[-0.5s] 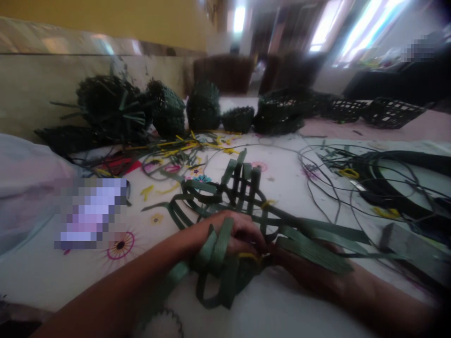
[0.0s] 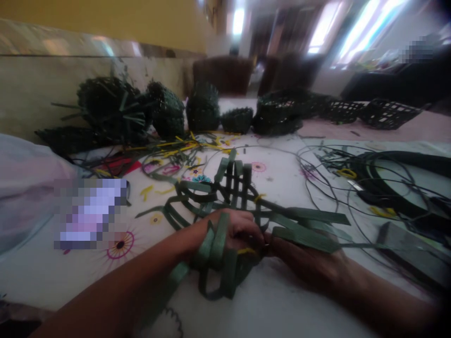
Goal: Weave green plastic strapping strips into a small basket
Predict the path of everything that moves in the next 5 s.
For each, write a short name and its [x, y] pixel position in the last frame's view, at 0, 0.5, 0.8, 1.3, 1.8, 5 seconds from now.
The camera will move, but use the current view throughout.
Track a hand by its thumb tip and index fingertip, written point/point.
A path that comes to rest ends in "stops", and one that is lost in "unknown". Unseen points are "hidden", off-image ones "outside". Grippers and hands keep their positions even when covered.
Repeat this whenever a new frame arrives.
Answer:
partly woven green strap basket: [233, 222] [233, 216] [242, 210] [257, 179] [258, 172] [233, 199]
short yellow tie: [246, 251] [243, 245] [243, 229] [252, 196] [251, 187] hidden
long thin green strand: [373, 243] [377, 233] [380, 226] [422, 198] [385, 245] [358, 254]
left hand: [257, 248]/[267, 250] [254, 243]/[263, 248] [237, 215]/[241, 221] [238, 197]/[237, 198] [244, 194]/[243, 190] [239, 251]/[232, 248]

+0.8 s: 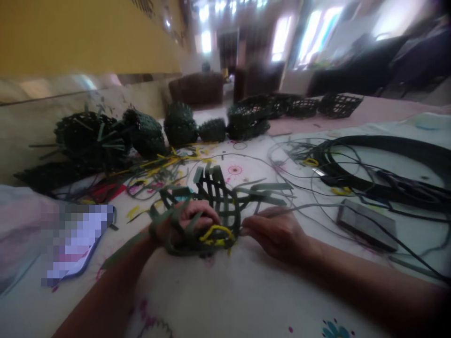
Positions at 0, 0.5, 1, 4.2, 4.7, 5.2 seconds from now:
partly woven green strap basket: [214, 214] [219, 185] [218, 180] [206, 205] stops
short yellow tie: [217, 231] [218, 200] [214, 193] hidden hidden hidden
long thin green strand: [314, 207] [330, 180] [317, 221] [303, 232] [302, 225] [301, 226]
left hand: [210, 220]/[217, 224] [200, 204]/[199, 205] [209, 200]/[208, 197] [217, 252]/[213, 251] [220, 241]/[217, 237] [212, 230]/[210, 226]
right hand: [242, 228]/[248, 235] [241, 189]/[254, 206] [229, 187]/[237, 202] [224, 238]/[206, 233] [236, 227]/[208, 235] [235, 228]/[200, 237]

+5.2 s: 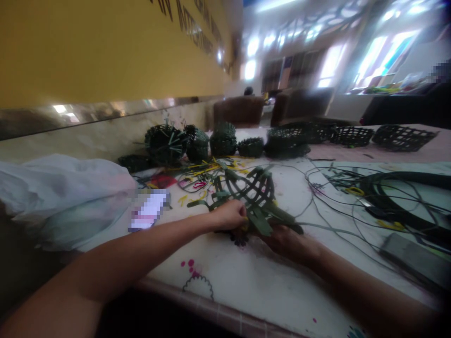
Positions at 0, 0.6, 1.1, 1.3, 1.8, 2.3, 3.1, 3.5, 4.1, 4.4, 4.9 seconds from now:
partly woven green strap basket: [247, 202] [263, 195] [272, 187] [277, 185] [282, 183] [281, 184] [279, 181] [280, 180] [276, 186] [274, 185] [268, 184]
short yellow tie: hidden [260, 206] [273, 192] [276, 190] [282, 188] [278, 187] [211, 161] hidden hidden hidden hidden
long thin green strand: [335, 231] [349, 238] [364, 244] [372, 250] [376, 250] [372, 249] [385, 238] [386, 233] [369, 246] [366, 245] [360, 242]
left hand: [248, 225]/[246, 221] [254, 199]/[259, 198] [267, 198]/[265, 198] [268, 195]/[271, 197] [280, 195]/[275, 191] [271, 194]/[272, 197] [210, 174]/[212, 177] [254, 179]/[257, 178] [267, 187]/[270, 183] [273, 197]/[277, 194] [267, 196]/[267, 196]
right hand: [271, 224]/[241, 224] [263, 211]/[266, 218] [283, 193]/[283, 206] [286, 191]/[288, 206] [291, 189]/[289, 202] [287, 193]/[287, 206] [305, 181]/[307, 198] [304, 182]/[307, 198] [283, 197]/[290, 212] [283, 198]/[284, 209] [279, 203]/[270, 206]

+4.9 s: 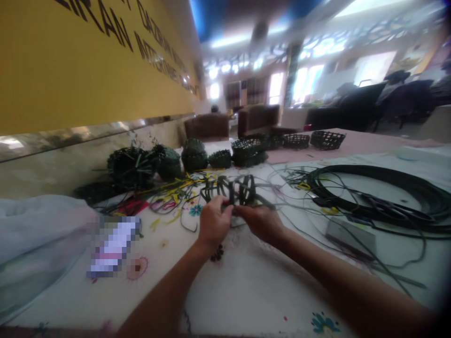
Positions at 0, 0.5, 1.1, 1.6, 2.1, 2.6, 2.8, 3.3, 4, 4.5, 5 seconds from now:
partly woven green strap basket: [233, 194] [235, 194] [235, 194] [236, 192] [240, 194] [245, 193] [243, 193] [246, 191] [238, 191] [238, 194] [238, 195]
long thin green strand: [307, 233] [305, 232] [305, 232] [305, 232] [307, 232] [308, 232] [307, 232] [311, 232] [318, 224] stops
left hand: [232, 206]/[232, 207] [235, 205]/[232, 202] [240, 220]/[235, 213] [233, 210]/[232, 210] [233, 201]/[228, 203] [239, 204]/[236, 208] [237, 203]/[234, 206] [246, 210]/[239, 206] [230, 203]/[229, 202] stops
right hand: [244, 211]/[238, 215] [243, 212]/[236, 214] [245, 216]/[240, 217] [248, 215]/[237, 214] [246, 214]/[240, 216] [246, 209]/[243, 213] [246, 210]/[240, 212] [251, 209]/[244, 210] [249, 202]/[248, 208] [249, 200]/[250, 207] [248, 198]/[250, 202]

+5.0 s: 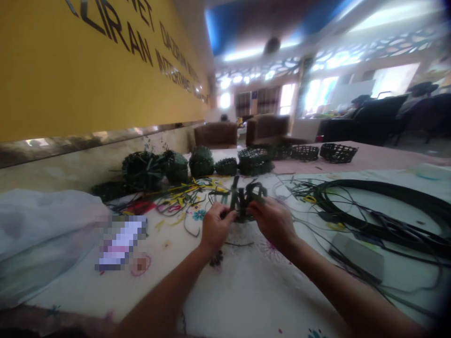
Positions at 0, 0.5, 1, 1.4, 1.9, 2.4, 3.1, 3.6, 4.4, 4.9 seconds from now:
long thin green strand: [314, 237] [311, 236] [311, 234] [310, 232] [304, 232] [305, 236] [303, 235] [301, 236] [286, 236] [284, 236]
right hand: [249, 206]/[251, 210] [247, 209]/[251, 216] [252, 203]/[252, 210] [247, 206]/[253, 221] [248, 203]/[255, 214] [255, 202]/[246, 203] [247, 204]/[255, 207] [250, 205]/[244, 215] [247, 211]/[238, 213] [254, 208]/[237, 200]

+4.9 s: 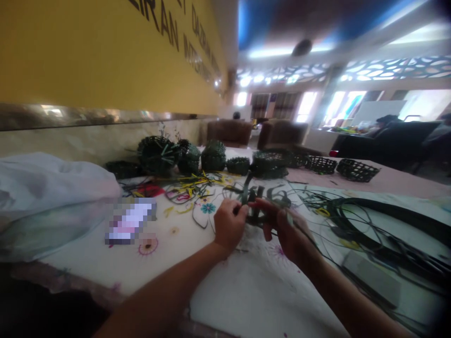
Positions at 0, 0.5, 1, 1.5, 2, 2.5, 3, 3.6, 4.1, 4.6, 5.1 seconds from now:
partly woven green strap basket: [258, 207] [258, 206] [259, 206] [258, 205] [260, 206] [261, 208] [263, 208] [259, 206] [261, 206] [251, 200] [253, 200]
long thin green strand: [310, 242] [301, 245] [312, 237] [319, 238] [326, 227] [330, 230] [335, 228] [328, 236] [334, 223] [305, 234] [332, 253]
left hand: [245, 206]/[243, 213] [244, 205]/[242, 212] [244, 205]/[242, 213] [244, 205]/[242, 212] [245, 205]/[242, 212] [243, 204]/[241, 212] [245, 206]/[243, 213] [238, 201]/[238, 208] [241, 202]/[240, 210] [235, 198]/[234, 205] [239, 201]/[237, 207]
right hand: [280, 209]/[259, 199] [262, 217]/[254, 193] [284, 205]/[265, 198] [280, 204]/[267, 202] [285, 200]/[277, 203] [287, 198]/[277, 209] [288, 198]/[287, 202] [279, 203]/[279, 210] [300, 189]/[288, 199] [277, 208]/[283, 223] [266, 210]/[268, 206]

